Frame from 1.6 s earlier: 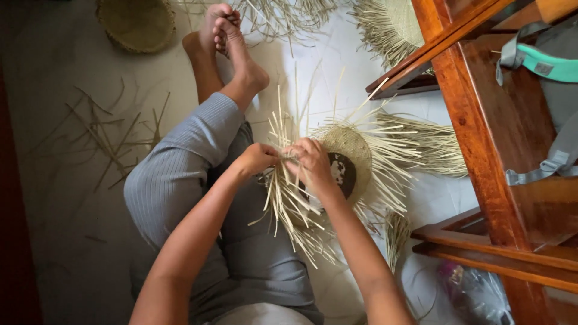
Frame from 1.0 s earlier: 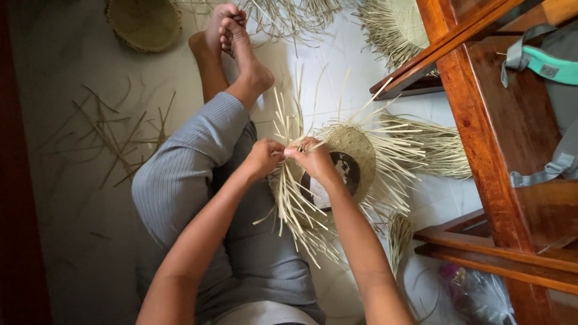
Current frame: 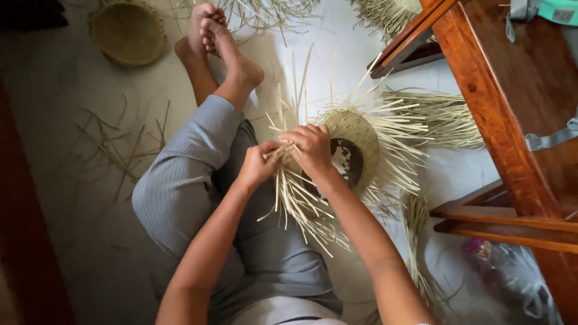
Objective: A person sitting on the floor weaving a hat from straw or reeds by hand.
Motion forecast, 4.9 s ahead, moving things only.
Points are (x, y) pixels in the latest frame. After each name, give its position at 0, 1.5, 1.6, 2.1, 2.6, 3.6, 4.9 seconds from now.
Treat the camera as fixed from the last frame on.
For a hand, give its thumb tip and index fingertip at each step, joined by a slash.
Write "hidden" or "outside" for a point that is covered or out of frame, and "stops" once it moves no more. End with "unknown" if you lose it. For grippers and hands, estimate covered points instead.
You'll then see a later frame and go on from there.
right hand: (284, 139)/(283, 137) (289, 148)/(295, 143) (290, 151)/(292, 149) (293, 144)/(295, 142) (297, 157)/(295, 155) (297, 156)/(292, 157) (296, 138)/(299, 140)

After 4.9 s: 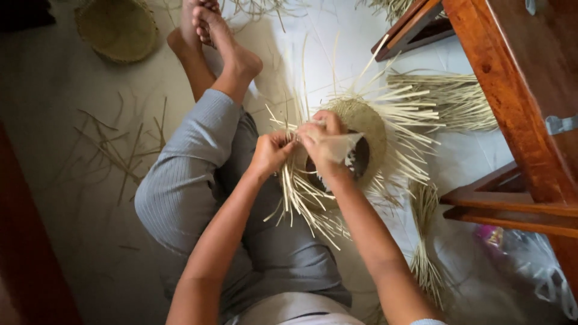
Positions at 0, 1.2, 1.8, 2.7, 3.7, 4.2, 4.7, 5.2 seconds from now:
left hand: (295, 147)/(293, 148) (296, 145)/(293, 146) (298, 146)/(294, 151) (303, 146)/(297, 149) (307, 146)/(302, 147) stops
right hand: (299, 129)/(303, 131) (302, 125)/(302, 129) (305, 153)/(309, 142) (306, 133)/(311, 130) (311, 147)/(313, 146) (314, 131)/(317, 129) (312, 143)/(319, 144) (320, 155)/(320, 147)

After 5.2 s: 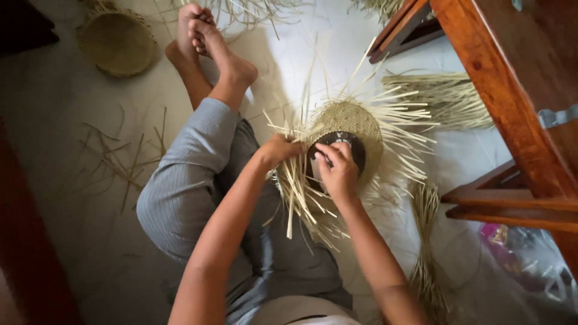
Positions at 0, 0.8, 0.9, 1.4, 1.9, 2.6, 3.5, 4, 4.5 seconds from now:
left hand: (306, 152)/(299, 152) (301, 139)/(292, 134) (301, 133)/(292, 133) (276, 148)/(274, 144) (273, 145)/(276, 142) (271, 143)/(275, 141) (273, 147)/(275, 142) (280, 146)/(283, 144) (282, 145)/(283, 144)
right hand: (316, 157)/(316, 149) (305, 152)/(302, 149) (290, 158)/(286, 155) (302, 154)/(301, 145) (283, 136)/(291, 129) (274, 142)/(280, 139) (276, 139)/(283, 133) (288, 145)/(286, 145) (288, 146)/(286, 143)

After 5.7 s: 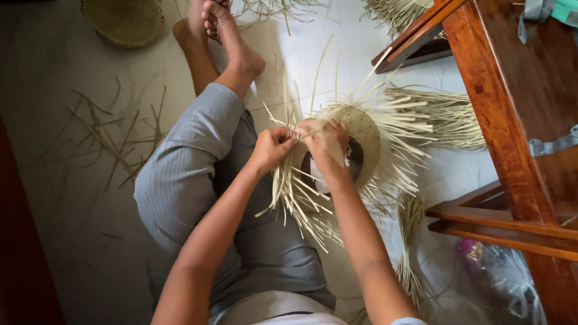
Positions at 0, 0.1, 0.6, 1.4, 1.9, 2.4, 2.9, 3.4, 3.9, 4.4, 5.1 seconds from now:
left hand: (295, 143)/(293, 143) (295, 141)/(292, 142) (301, 147)/(298, 145) (303, 149)/(300, 149) (306, 148)/(303, 149) (307, 147)/(297, 145) (306, 148)/(297, 143) (310, 161)/(299, 139) (310, 145)/(299, 144) (285, 122)/(284, 125) (283, 148)/(292, 150)
right hand: (300, 134)/(303, 126) (298, 136)/(305, 129) (305, 136)/(309, 134) (307, 151)/(307, 152) (309, 152)/(309, 153) (312, 153)/(312, 149) (324, 137)/(331, 131) (317, 157)/(314, 152) (317, 164)/(313, 148) (282, 179)/(266, 170) (277, 190)/(279, 187)

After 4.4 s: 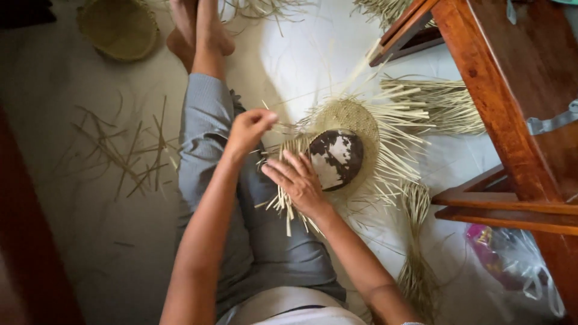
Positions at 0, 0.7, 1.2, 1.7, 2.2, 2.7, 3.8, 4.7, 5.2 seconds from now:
partly woven straw hat: (336, 151) (334, 154) (340, 153) (338, 154) (339, 152) (335, 150) (325, 148) (323, 145) (323, 150)
left hand: (276, 120)/(276, 122) (277, 144)/(286, 146) (308, 148)/(299, 140) (310, 145)/(291, 150) (299, 121)/(290, 125) (252, 112)/(252, 119) (236, 139)/(232, 143) (258, 145)/(262, 139) (270, 141)/(269, 140)
right hand: (279, 176)/(262, 168) (274, 186)/(277, 183) (276, 185)/(275, 181) (353, 206)/(354, 198) (336, 201)/(340, 193) (404, 179)/(404, 179) (292, 155)/(290, 153) (283, 147)/(285, 146) (342, 126)/(341, 125)

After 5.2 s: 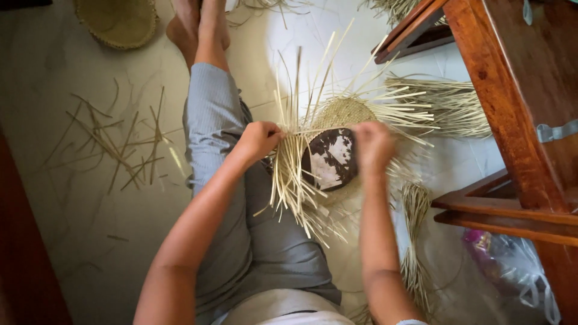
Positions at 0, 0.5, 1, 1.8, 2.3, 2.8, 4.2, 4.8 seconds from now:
single straw strand: (318, 129) (317, 134) (308, 135) stops
right hand: (357, 128)/(356, 128) (352, 129)/(355, 129) (324, 135)/(330, 130) (326, 132)/(331, 129) (326, 132)/(331, 129) (312, 138)/(326, 132) (323, 140)/(333, 132) (318, 142)/(328, 134)

